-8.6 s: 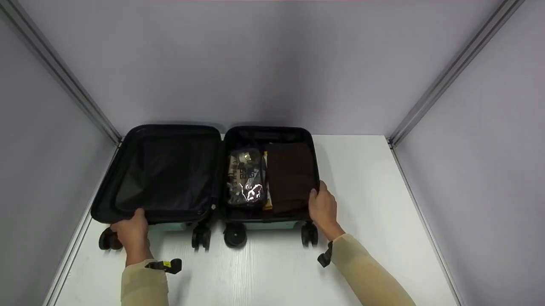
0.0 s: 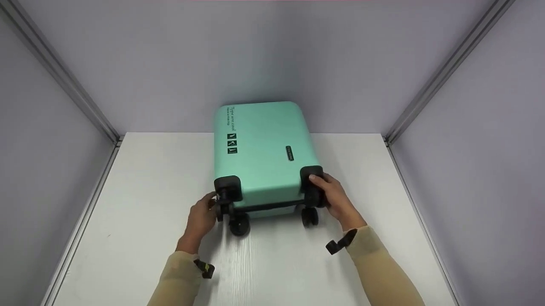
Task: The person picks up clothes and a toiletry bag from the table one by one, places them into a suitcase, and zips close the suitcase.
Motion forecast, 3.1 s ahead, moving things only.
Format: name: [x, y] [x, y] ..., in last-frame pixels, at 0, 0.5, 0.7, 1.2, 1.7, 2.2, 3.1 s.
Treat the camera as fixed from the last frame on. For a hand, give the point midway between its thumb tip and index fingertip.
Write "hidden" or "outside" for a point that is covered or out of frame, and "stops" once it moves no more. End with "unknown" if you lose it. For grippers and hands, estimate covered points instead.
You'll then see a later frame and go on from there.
left hand: [216, 197] [215, 204] [214, 204] [214, 209] [217, 216] [225, 223] [246, 219]
right hand: [310, 174] [312, 170] [302, 172] stops

